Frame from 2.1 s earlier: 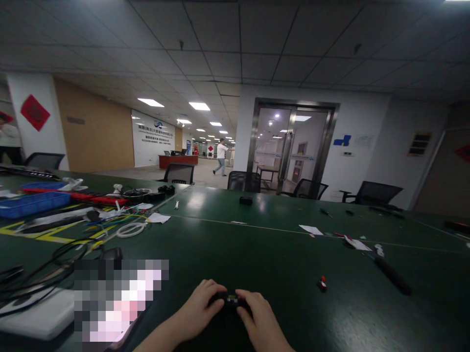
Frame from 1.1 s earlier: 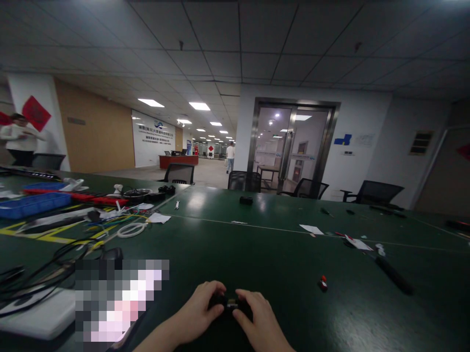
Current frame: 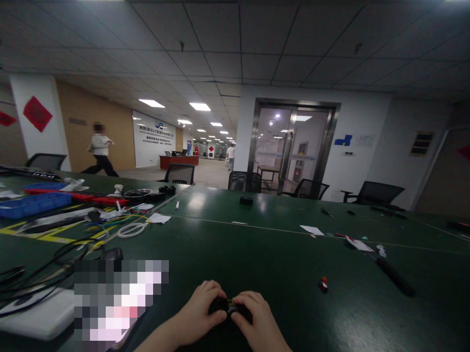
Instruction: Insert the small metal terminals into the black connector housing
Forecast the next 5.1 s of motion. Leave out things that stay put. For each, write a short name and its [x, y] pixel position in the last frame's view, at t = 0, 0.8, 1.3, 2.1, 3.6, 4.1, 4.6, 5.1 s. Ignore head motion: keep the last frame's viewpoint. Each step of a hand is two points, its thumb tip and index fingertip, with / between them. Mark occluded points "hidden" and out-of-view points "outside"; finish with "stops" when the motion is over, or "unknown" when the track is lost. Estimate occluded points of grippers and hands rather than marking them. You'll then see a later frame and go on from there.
small metal terminal: [232, 307] [245, 288] [263, 276] [277, 271] [264, 276] [253, 280] [235, 295] [231, 307]
left hand: [223, 316]/[228, 303] [221, 321]/[227, 305] [222, 321]/[226, 304] [221, 307]/[226, 293] [225, 304]/[232, 296] [224, 307]/[231, 297] [225, 309]/[231, 300] [225, 313]/[232, 298]
right hand: [236, 315]/[231, 305] [248, 293]/[245, 284] [264, 281]/[263, 274] [279, 277]/[280, 267] [266, 280]/[266, 272] [256, 286]/[255, 274] [241, 303]/[236, 290] [237, 311]/[229, 301]

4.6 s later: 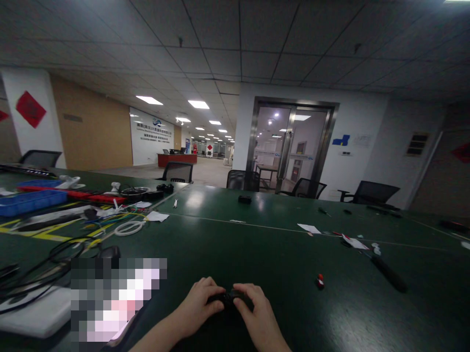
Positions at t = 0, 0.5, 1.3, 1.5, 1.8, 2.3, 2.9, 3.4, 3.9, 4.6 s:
small metal terminal: [233, 292] [229, 304] [229, 300] [229, 297] [230, 296] [230, 293] [232, 292] [231, 291] [230, 296] [230, 297]
left hand: [223, 306]/[229, 297] [223, 310]/[230, 295] [223, 298]/[224, 296] [225, 304]/[227, 294] [224, 304]/[229, 290] [221, 305]/[229, 287] [223, 301]/[230, 286] [224, 301]/[230, 289] [225, 306]/[228, 294] [225, 307]/[227, 298]
right hand: [239, 300]/[233, 287] [235, 307]/[227, 298] [237, 308]/[229, 294] [239, 305]/[229, 292] [239, 304]/[230, 290] [240, 302]/[231, 289] [240, 303]/[236, 281] [240, 302]/[236, 282] [235, 303]/[231, 289] [234, 305]/[229, 298]

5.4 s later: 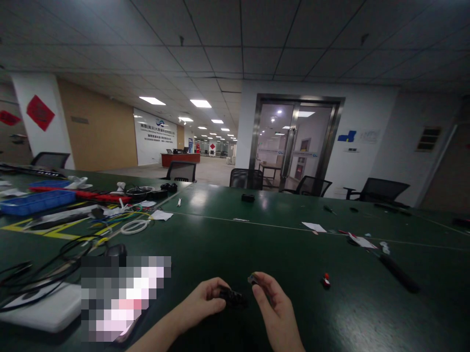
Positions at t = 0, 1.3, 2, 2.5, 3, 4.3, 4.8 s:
black connector housing: [231, 296] [231, 296] [229, 295] [230, 293] [232, 295] [231, 300] [225, 305]
small metal terminal: [252, 280] [272, 269] [271, 268] [269, 268] [260, 274] [237, 303] [233, 309]
left hand: [229, 306]/[231, 296] [226, 302]/[231, 295] [226, 297]/[229, 293] [225, 293]/[231, 291] [228, 297]/[233, 293] [232, 312]/[236, 301] [222, 323]/[234, 294]
right hand: [255, 284]/[252, 274] [276, 272]/[274, 262] [275, 273]/[273, 263] [272, 272]/[272, 263] [264, 278]/[260, 268] [243, 312]/[235, 302] [240, 319]/[229, 311]

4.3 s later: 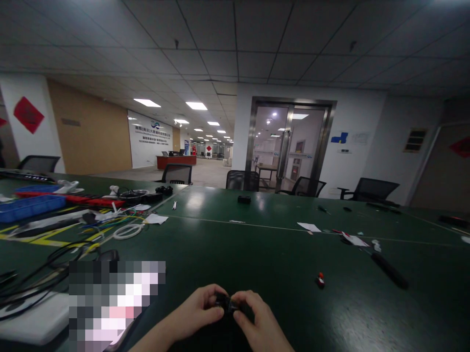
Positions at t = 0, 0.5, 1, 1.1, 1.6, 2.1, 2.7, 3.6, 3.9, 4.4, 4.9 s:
small metal terminal: [231, 305] [228, 311] [228, 311] [228, 309] [227, 306] [228, 302] [228, 297] [229, 296] [229, 297] stops
left hand: [227, 315]/[231, 303] [217, 326]/[229, 297] [221, 318]/[229, 301] [221, 317]/[229, 301] [221, 317]/[229, 300] [219, 311]/[227, 294] [218, 301]/[225, 287] [218, 299]/[225, 287] [218, 299]/[225, 287] [219, 303]/[226, 288] [219, 305]/[225, 289]
right hand: [237, 314]/[230, 304] [235, 322]/[224, 314] [235, 318]/[224, 308] [234, 315]/[224, 302] [232, 310]/[225, 307] [238, 297]/[232, 289] [228, 311]/[228, 291] [235, 306]/[230, 289] [232, 309]/[230, 288] [231, 305]/[228, 293] [231, 306]/[229, 295]

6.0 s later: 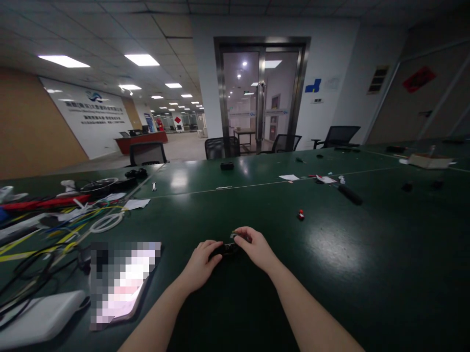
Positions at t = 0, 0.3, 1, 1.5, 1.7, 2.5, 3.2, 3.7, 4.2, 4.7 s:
small metal terminal: [234, 235] [247, 221] [265, 211] [261, 215] [257, 216] [228, 250] stops
left hand: [219, 255]/[225, 244] [220, 255]/[225, 243] [219, 254]/[224, 243] [219, 256]/[223, 243] [220, 257]/[224, 244] [220, 258]/[224, 244] [219, 256]/[225, 244] [219, 252]/[223, 255] [219, 253]/[222, 255] [221, 261]/[222, 242]
right hand: [236, 238]/[233, 232] [250, 224]/[248, 218] [268, 213]/[265, 210] [263, 216]/[264, 212] [259, 218]/[259, 213] [232, 253]/[227, 249] [237, 258]/[231, 241] [236, 253]/[229, 244] [236, 253]/[229, 244] [235, 259]/[230, 241]

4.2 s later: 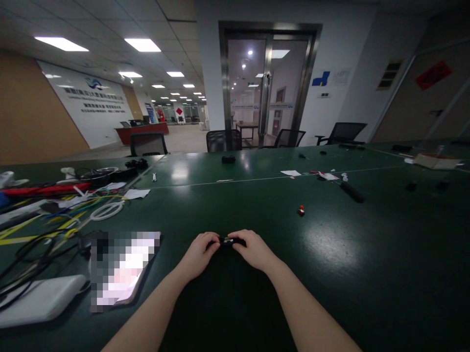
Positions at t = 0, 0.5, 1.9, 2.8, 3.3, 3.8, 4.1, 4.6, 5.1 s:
small metal terminal: [229, 240] [228, 242] [225, 238] [238, 220] [255, 212] [258, 210] [255, 212] [240, 219] [230, 230]
left hand: [218, 244]/[221, 246] [220, 252]/[221, 234] stops
right hand: [235, 245]/[228, 236] [234, 250]/[230, 233] [229, 246]/[226, 233] [239, 225]/[239, 217] [259, 212]/[257, 206] [261, 211]/[260, 205] [258, 213]/[257, 207] [240, 224]/[240, 217] [231, 234]/[229, 224]

